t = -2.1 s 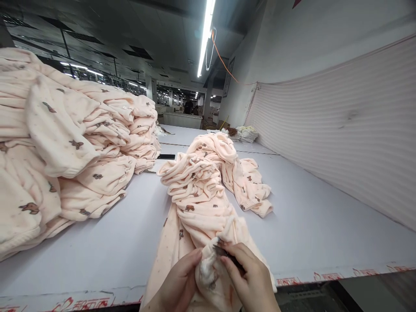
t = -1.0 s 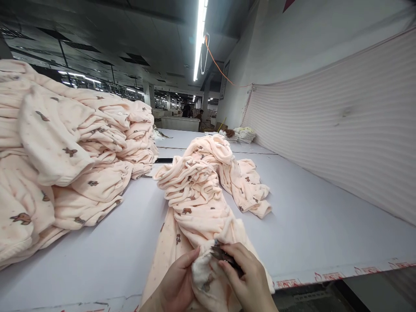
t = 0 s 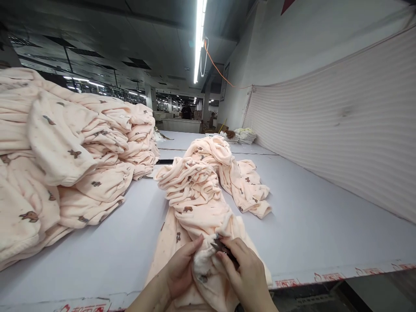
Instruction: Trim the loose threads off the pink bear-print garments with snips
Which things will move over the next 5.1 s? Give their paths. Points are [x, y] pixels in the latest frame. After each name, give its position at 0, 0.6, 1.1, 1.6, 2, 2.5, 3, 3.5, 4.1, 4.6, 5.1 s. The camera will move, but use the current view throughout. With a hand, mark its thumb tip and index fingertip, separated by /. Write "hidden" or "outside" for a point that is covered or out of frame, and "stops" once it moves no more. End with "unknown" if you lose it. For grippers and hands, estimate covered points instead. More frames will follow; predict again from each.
black thread snips: [225, 250] [205, 281] [211, 274] [208, 271] [209, 263] [212, 274] [206, 267] [220, 255] [212, 254] [217, 259] [222, 252]
left hand: [205, 235]/[221, 240] [199, 229]/[202, 241] [187, 276]/[191, 277] [183, 279]/[189, 276] [186, 278]/[192, 263] [189, 273]/[191, 248] [192, 269]/[193, 246] [198, 264]/[201, 246] [197, 242]/[209, 239] [204, 247]/[212, 241] [203, 242]/[214, 240]
right hand: [224, 250]/[219, 241] [202, 289]/[197, 287] [211, 279]/[204, 267] [205, 271]/[201, 264] [202, 273]/[202, 247] [203, 291]/[205, 269] [207, 272]/[204, 264] [220, 254]/[219, 247] [215, 257]/[211, 247] [218, 264]/[213, 250] [221, 256]/[215, 248]

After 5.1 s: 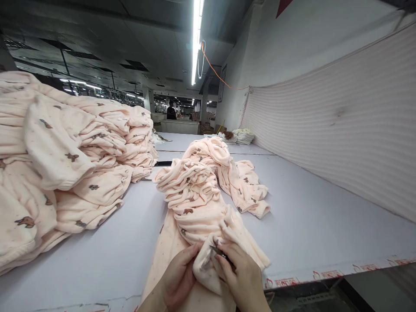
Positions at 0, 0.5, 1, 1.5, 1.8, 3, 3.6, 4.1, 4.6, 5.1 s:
black thread snips: [222, 254] [214, 256] [193, 307] [214, 265] [215, 267] [213, 250] [183, 286] [182, 278] [199, 251] [197, 265]
left hand: [202, 244]/[213, 241] [197, 233]/[216, 242] [199, 211]/[213, 215] [195, 270]/[194, 263] [189, 265]/[191, 265] [189, 250]/[202, 249] [151, 287]/[150, 287] [166, 282]/[165, 282] [170, 263]/[183, 264] [172, 258]/[187, 250]
right hand: [220, 258]/[215, 250] [215, 255]/[210, 248] outside/[190, 295] [207, 265]/[205, 266] [216, 270]/[208, 261] [211, 251]/[206, 248] [183, 290]/[177, 292] [185, 281]/[181, 271] [203, 252]/[201, 255] [194, 267]/[192, 260]

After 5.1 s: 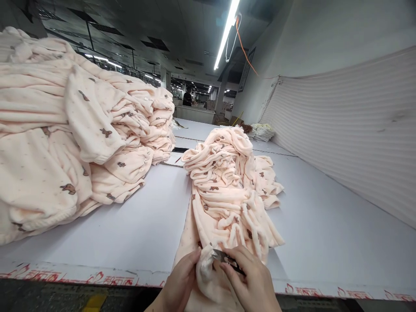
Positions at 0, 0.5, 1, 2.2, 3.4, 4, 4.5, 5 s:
black thread snips: [226, 259] [214, 286] [212, 264] [221, 268] [229, 268] [202, 285] [234, 261] [215, 263]
left hand: [201, 247]/[216, 242] [208, 231]/[224, 250] [192, 297]/[191, 282] [198, 277]/[199, 265] [192, 239]/[221, 253] [199, 213]/[215, 234] [209, 263]/[209, 262] [199, 268]/[205, 257]
right hand: [223, 261]/[220, 253] [207, 292]/[208, 277] [206, 266]/[205, 270] [226, 274]/[221, 260] [226, 270]/[221, 264] [208, 295]/[199, 286] [226, 258]/[222, 250] [220, 267]/[215, 254]

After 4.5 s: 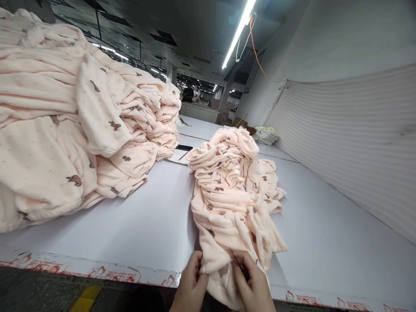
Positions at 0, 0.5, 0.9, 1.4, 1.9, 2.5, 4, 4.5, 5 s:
black thread snips: [240, 265] [222, 267] [230, 262] [235, 253] [232, 263] [232, 257] [290, 233] [207, 249] [283, 289]
stack of pink bear-print garments: [225, 208] [225, 206] [225, 206] [224, 203] [224, 205] [225, 205] [225, 205] [178, 193] [164, 182]
pink bear-print garment: [259, 166] [259, 166] [259, 166] [259, 166] [259, 166] [259, 166] [259, 166] [259, 166] [251, 191]
left hand: [215, 266]/[214, 264] [204, 270]/[211, 260] [208, 268]/[210, 254] [203, 241]/[215, 250] [197, 230]/[221, 238] [197, 225]/[224, 236] [250, 209]/[248, 203] unknown
right hand: [233, 262]/[228, 254] [227, 271]/[221, 257] [232, 267]/[229, 254] [228, 256]/[225, 247] [229, 263]/[226, 250] [231, 261]/[228, 248] [285, 227]/[278, 229] [209, 241]/[198, 246] [286, 300]/[275, 269]

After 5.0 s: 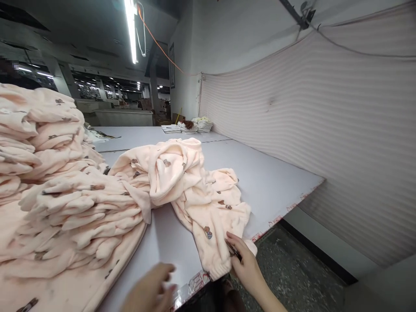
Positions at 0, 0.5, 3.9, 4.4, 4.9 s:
black thread snips: [235, 251] [231, 254] [244, 267] [242, 254] [236, 272]
pink bear-print garment: [185, 191] [194, 189] [197, 193] stops
left hand: [190, 288]/[186, 274] [212, 253]/[208, 247] [214, 275]/[215, 268] unknown
right hand: [239, 258]/[226, 240] [227, 253]/[224, 249] [244, 272]/[239, 259] [236, 251]/[236, 252] [232, 276]/[227, 264]

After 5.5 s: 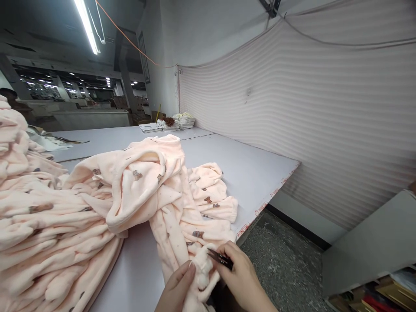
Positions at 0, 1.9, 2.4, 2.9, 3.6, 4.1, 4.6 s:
black thread snips: [220, 258] hidden [229, 255] [239, 253] [228, 253] [220, 252] [217, 258]

